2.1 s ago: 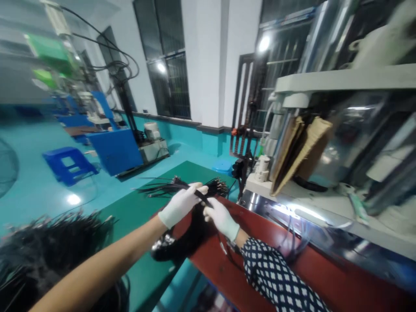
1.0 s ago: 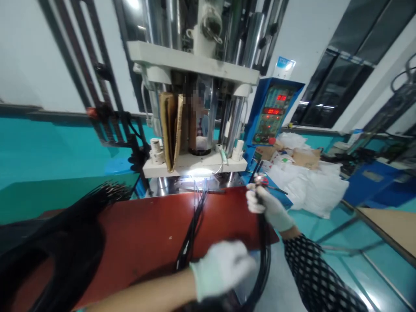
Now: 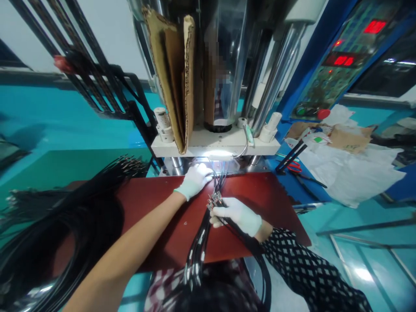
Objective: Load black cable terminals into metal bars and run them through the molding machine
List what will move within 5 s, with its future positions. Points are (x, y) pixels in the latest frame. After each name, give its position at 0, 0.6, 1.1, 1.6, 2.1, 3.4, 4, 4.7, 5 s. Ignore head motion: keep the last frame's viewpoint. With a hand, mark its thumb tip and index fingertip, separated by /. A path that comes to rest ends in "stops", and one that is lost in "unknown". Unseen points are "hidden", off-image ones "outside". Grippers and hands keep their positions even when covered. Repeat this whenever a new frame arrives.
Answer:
bundle of black cables with bare metal terminals: (250, 244) (249, 247) (239, 249) (238, 254) (238, 258) (224, 242) (224, 243) (226, 241) (226, 241)
long metal terminal bar: (210, 182) (197, 188) (194, 197) (191, 199) (191, 197) (187, 195) (189, 197) stops
left hand: (211, 177)/(210, 175) (185, 195)/(182, 196) (196, 186)/(199, 205) (194, 186)/(196, 200) (195, 188)/(194, 200) (187, 187)/(193, 199) (189, 187)/(193, 201) (191, 189)/(193, 204) (192, 190)/(194, 203)
right hand: (211, 211)/(212, 212) (209, 208)/(212, 214) (193, 217)/(195, 220) (189, 224)/(192, 231) (190, 225)/(191, 231) (195, 208)/(194, 210) (190, 209)/(199, 215) (202, 213)/(197, 213) (198, 212)/(196, 215)

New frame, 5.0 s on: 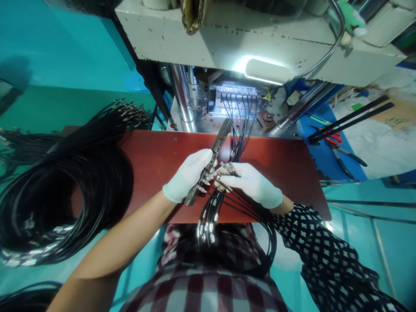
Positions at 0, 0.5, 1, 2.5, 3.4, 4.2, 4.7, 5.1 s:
long metal terminal bar: (209, 162) (210, 162) hidden (215, 166) (217, 167) (218, 173) (219, 168) (216, 171)
right hand: (219, 178)/(216, 181) (226, 178)/(221, 185) (216, 174)/(221, 181) (227, 170)/(229, 177) (238, 170)/(232, 167) (232, 167)/(238, 174) (229, 166)/(230, 172) (239, 162)/(239, 175)

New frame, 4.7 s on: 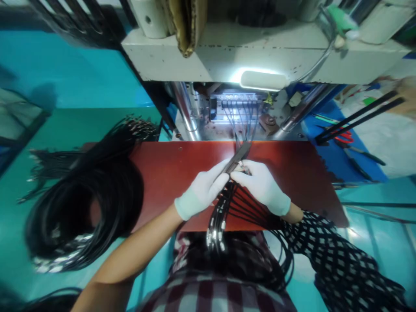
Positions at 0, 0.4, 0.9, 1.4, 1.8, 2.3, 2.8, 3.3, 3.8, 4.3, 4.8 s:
bundle of black cables with bare metal terminals: (260, 221) (261, 221) (261, 223) (257, 219) (263, 219) (260, 218) (259, 219) (255, 224) (252, 226) (252, 231) (250, 237)
left hand: (228, 176)/(234, 159) (225, 174)/(236, 160) (227, 179)/(236, 160) (226, 175)/(238, 161) (226, 174)/(239, 163) (229, 177)/(238, 161) (229, 174)/(238, 163) (226, 173)/(237, 166) (225, 172)/(237, 166) (225, 172)/(236, 170) (224, 170)/(235, 171)
right hand: (231, 173)/(233, 179) (240, 169)/(242, 182) (236, 171)/(241, 187) (250, 178)/(246, 177) (252, 165)/(258, 177) (242, 165)/(248, 177) (246, 167)/(245, 172) (234, 180)/(236, 184) (227, 187)/(230, 192) (224, 192)/(225, 197) (217, 197)/(219, 200)

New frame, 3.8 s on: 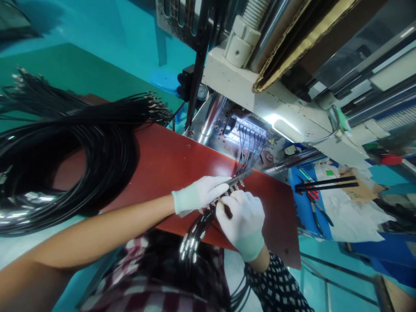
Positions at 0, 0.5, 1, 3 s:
bundle of black cables with bare metal terminals: (231, 244) (228, 250) (226, 255) (249, 218)
long metal terminal bar: (220, 188) (219, 188) (220, 187) (248, 187)
bundle of black cables with molded plugs: (204, 220) (204, 220) (204, 220) (216, 191)
left hand: (231, 186)/(238, 185) (230, 186)/(235, 188) (230, 184)/(235, 188) (251, 160)/(247, 167)
right hand: (224, 200)/(224, 205) (219, 203)/(218, 208) (212, 206)/(212, 209) unknown

